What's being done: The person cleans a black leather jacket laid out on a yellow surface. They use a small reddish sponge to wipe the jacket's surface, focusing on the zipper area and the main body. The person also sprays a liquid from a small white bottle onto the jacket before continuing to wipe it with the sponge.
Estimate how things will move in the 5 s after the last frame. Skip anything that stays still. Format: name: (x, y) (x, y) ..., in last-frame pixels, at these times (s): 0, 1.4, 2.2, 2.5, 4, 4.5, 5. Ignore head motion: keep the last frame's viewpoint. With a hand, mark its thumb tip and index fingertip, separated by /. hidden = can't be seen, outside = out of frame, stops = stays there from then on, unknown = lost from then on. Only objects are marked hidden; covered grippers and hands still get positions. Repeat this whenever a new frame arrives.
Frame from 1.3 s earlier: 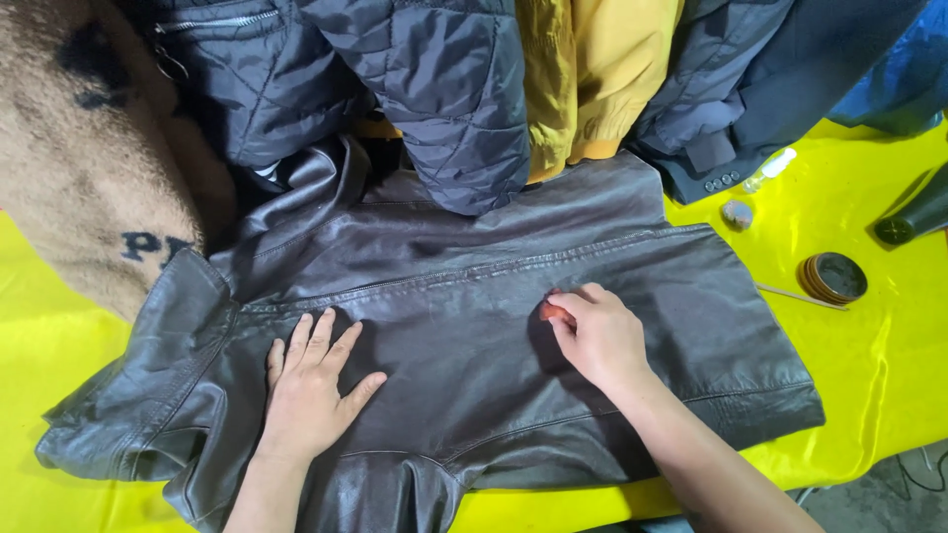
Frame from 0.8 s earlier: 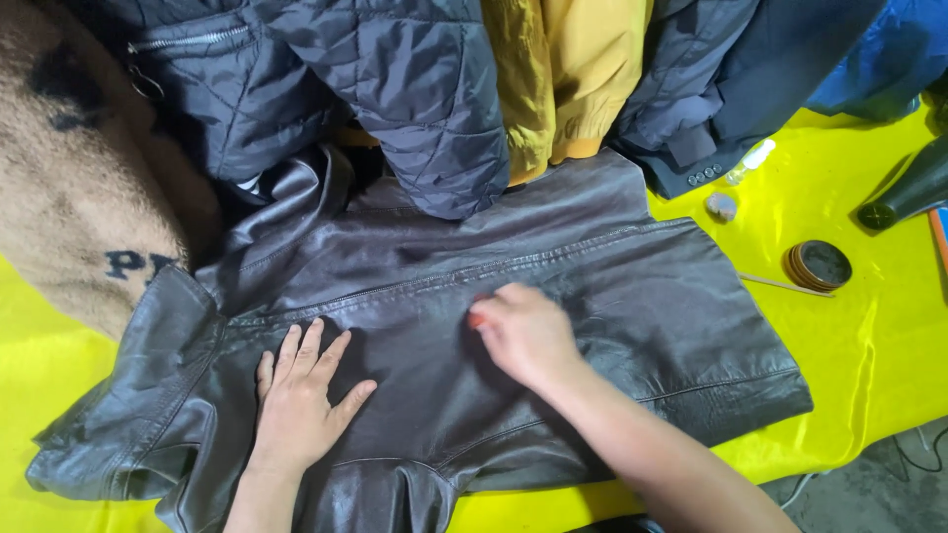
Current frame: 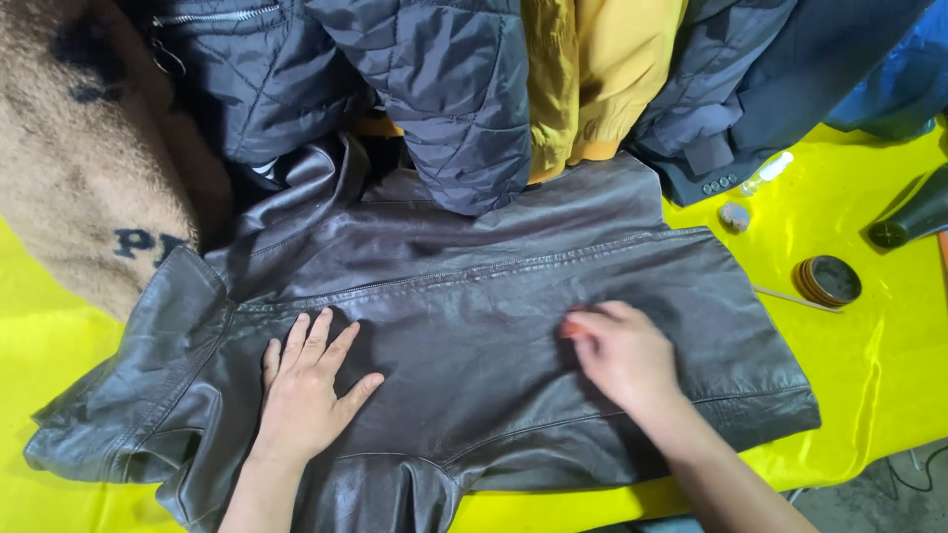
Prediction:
small reddish-orange sponge: (573, 327) (635, 369) (594, 350) (590, 337) (496, 305) (554, 290) (471, 307)
left hand: (378, 378)/(354, 326) (378, 376)/(353, 325) (234, 376)/(175, 343) (230, 356)/(154, 318) (224, 323)/(143, 302) stops
right hand: (580, 336)/(569, 322) (636, 378)/(629, 364) (631, 324)/(636, 303) (604, 363)/(602, 330) (498, 319)/(490, 310) (562, 299)/(549, 285) (480, 310)/(470, 314)

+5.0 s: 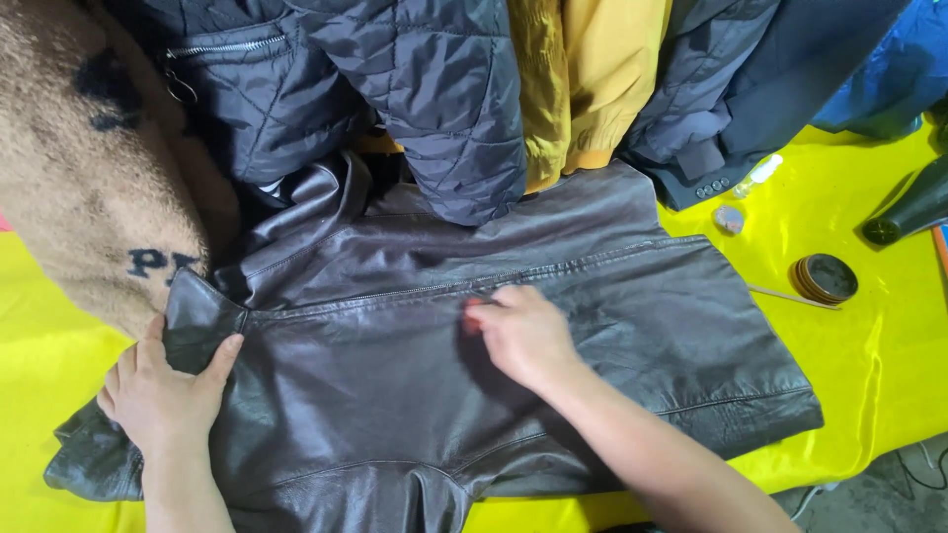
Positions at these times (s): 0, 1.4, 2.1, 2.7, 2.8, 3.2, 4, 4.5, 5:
small reddish-orange sponge: (476, 315) (491, 392) (514, 398) (538, 410) (555, 399) (634, 374) (587, 397) (586, 395) (630, 354)
left hand: (236, 338)/(157, 319) (230, 343)/(149, 321) (231, 346)/(148, 324) (225, 344)/(144, 321) (223, 343)/(143, 321) (228, 346)/(148, 322) (203, 342)/(151, 324) stops
right hand: (485, 318)/(475, 322) (496, 400)/(491, 410) (524, 407)/(514, 408) (555, 417)/(544, 412) (564, 412)/(556, 411) (641, 390)/(633, 370) (599, 412)/(590, 387) (592, 412)/(585, 387) (626, 370)/(620, 350)

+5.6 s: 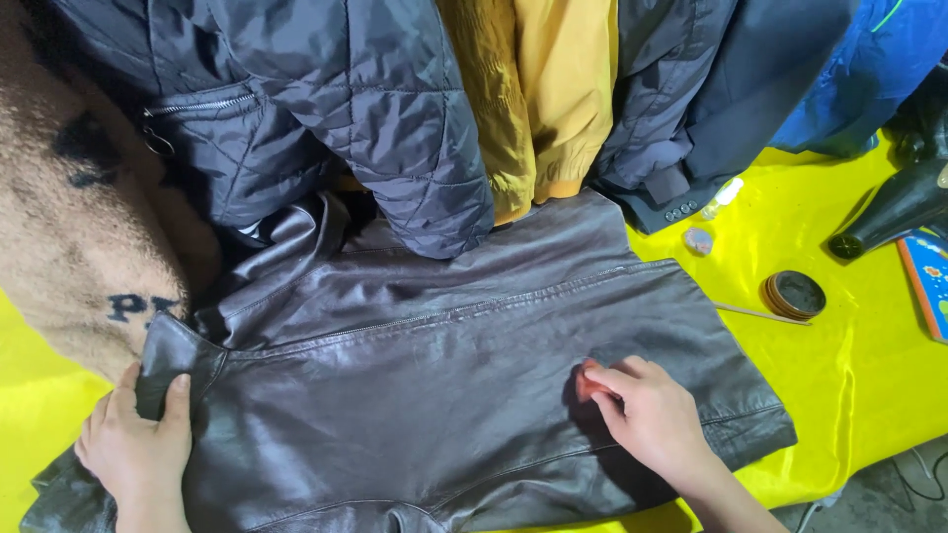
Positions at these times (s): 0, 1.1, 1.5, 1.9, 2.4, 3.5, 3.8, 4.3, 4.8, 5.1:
small reddish-orange sponge: (590, 382) (471, 420) (574, 368) (529, 383) (452, 374) (536, 331) (444, 358) (547, 323) (356, 349) (437, 329)
left hand: (182, 380)/(133, 367) (182, 381)/(132, 367) (182, 383)/(132, 369) (183, 381)/(133, 368) (184, 381)/(136, 368) (187, 378)/(140, 366) (186, 379)/(140, 366) (180, 375)/(133, 366) (167, 381)/(138, 385) (158, 383)/(140, 388)
right hand: (594, 396)/(581, 375) (478, 428)/(473, 428) (577, 382)/(570, 364) (536, 394)/(527, 391) (459, 387)/(453, 369) (539, 341)/(529, 334) (447, 368)/(444, 354) (551, 333)/(546, 314) (366, 362)/(353, 347) (442, 340)/(431, 332)

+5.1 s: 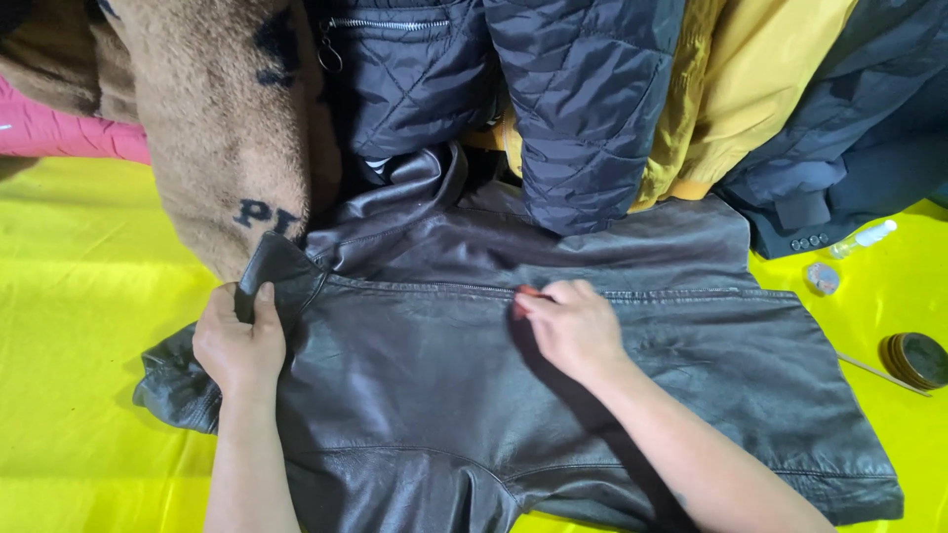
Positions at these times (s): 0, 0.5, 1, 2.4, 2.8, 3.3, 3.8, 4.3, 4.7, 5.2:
small reddish-orange sponge: (526, 302) (471, 305) (572, 305) (616, 303) (673, 304) (657, 307) (633, 353) (630, 361) (496, 317) (408, 296)
right hand: (530, 314)/(521, 304) (478, 321)/(473, 301) (575, 313)/(566, 304) (618, 314)/(613, 300) (674, 313)/(666, 302) (661, 313)/(652, 302) (663, 312)/(657, 302) (620, 394)/(620, 339) (489, 335)/(476, 289) (408, 306)/(403, 300)

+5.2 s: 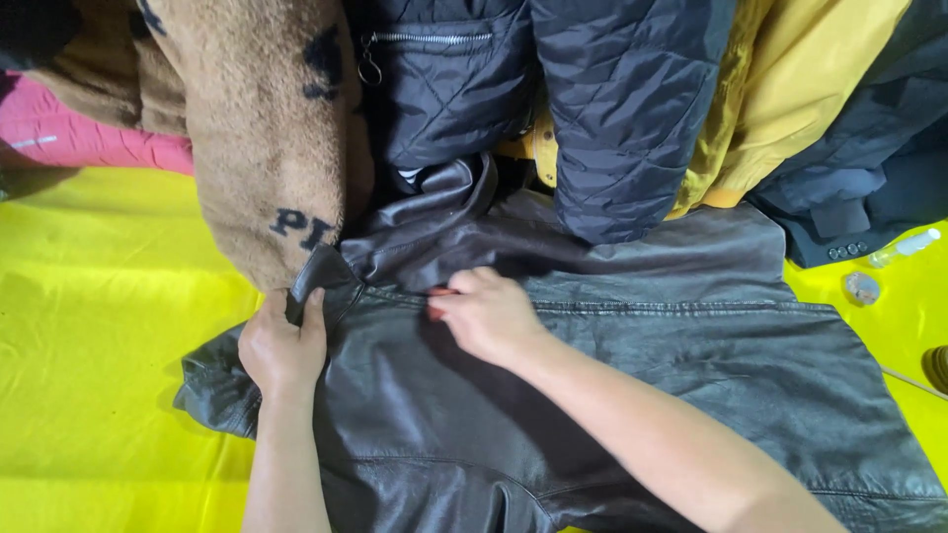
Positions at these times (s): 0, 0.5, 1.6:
small reddish-orange sponge: (438, 303) (490, 309) (602, 308)
right hand: (439, 314)/(434, 307) (496, 323)/(487, 306) (602, 315)/(596, 305)

